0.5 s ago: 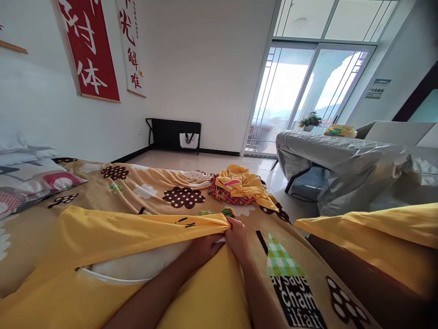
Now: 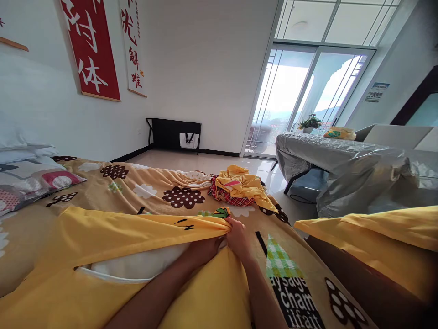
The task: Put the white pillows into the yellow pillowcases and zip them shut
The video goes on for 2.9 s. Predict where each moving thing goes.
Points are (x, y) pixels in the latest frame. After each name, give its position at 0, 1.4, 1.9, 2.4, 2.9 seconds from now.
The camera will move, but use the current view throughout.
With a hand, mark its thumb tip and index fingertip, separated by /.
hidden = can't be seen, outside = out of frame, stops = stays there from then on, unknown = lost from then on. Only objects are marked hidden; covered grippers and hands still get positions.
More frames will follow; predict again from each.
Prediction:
right hand: (230, 233)/(219, 223) (228, 230)/(218, 220) (228, 229)/(220, 224) (223, 226)/(217, 224) (226, 230)/(218, 224)

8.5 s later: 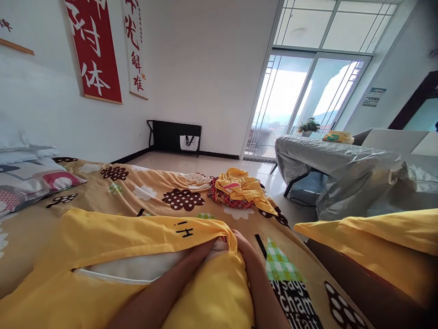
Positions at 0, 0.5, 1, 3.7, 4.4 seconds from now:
yellow pillowcase with carrot print: (144, 286) (143, 277) (143, 264) (211, 291) (212, 285)
right hand: (224, 233)/(223, 236) (225, 221)/(228, 223) (218, 207)/(219, 205) (273, 248)/(253, 228) (274, 192)/(262, 193)

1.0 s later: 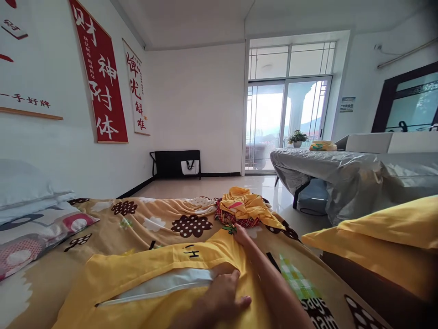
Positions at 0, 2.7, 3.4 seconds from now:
yellow pillowcase with carrot print: (161, 297) (222, 291) (223, 290)
left hand: (249, 297)/(242, 279) (250, 182)/(237, 184) (260, 193)/(246, 196)
right hand: (226, 228)/(227, 226) (262, 251)/(250, 240) (258, 208)/(253, 210)

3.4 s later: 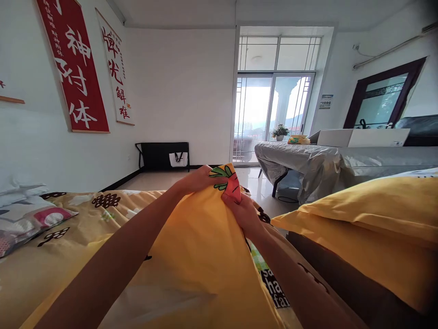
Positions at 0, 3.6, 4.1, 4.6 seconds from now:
yellow pillowcase with carrot print: (188, 265) (137, 289) (124, 285) (127, 285)
white pillow: hidden (129, 258) (116, 254) (135, 243)
right hand: (225, 195)/(223, 197) (236, 285)/(242, 288) (229, 245)/(235, 253) (208, 242)/(210, 230)

